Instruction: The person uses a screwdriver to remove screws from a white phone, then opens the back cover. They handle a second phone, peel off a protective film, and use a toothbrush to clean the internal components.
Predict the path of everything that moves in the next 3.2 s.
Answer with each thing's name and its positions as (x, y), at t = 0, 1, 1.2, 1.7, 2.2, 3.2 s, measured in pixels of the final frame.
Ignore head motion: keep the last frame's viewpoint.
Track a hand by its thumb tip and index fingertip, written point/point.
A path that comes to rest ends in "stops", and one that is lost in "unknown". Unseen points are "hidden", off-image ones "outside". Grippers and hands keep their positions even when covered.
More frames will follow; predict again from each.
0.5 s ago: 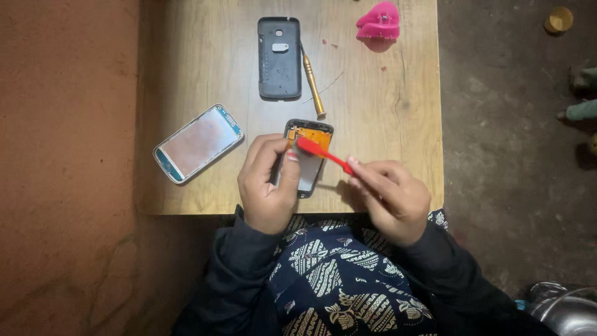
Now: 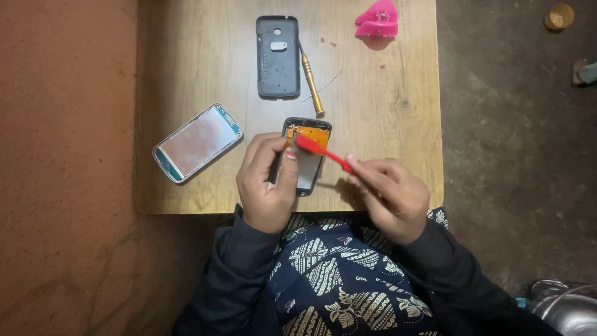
opened phone with orange circuit board: (302, 156) (303, 129) stops
red toothbrush: (342, 163) (341, 163) (351, 156) (355, 152) (353, 153) (361, 147)
left hand: (292, 151)/(291, 143) (293, 147)/(291, 132) stops
right hand: (361, 175)/(358, 153) (356, 175)/(360, 154) (357, 175)/(360, 153) (360, 173)/(362, 151) (362, 174)/(361, 152) (369, 165)/(374, 142)

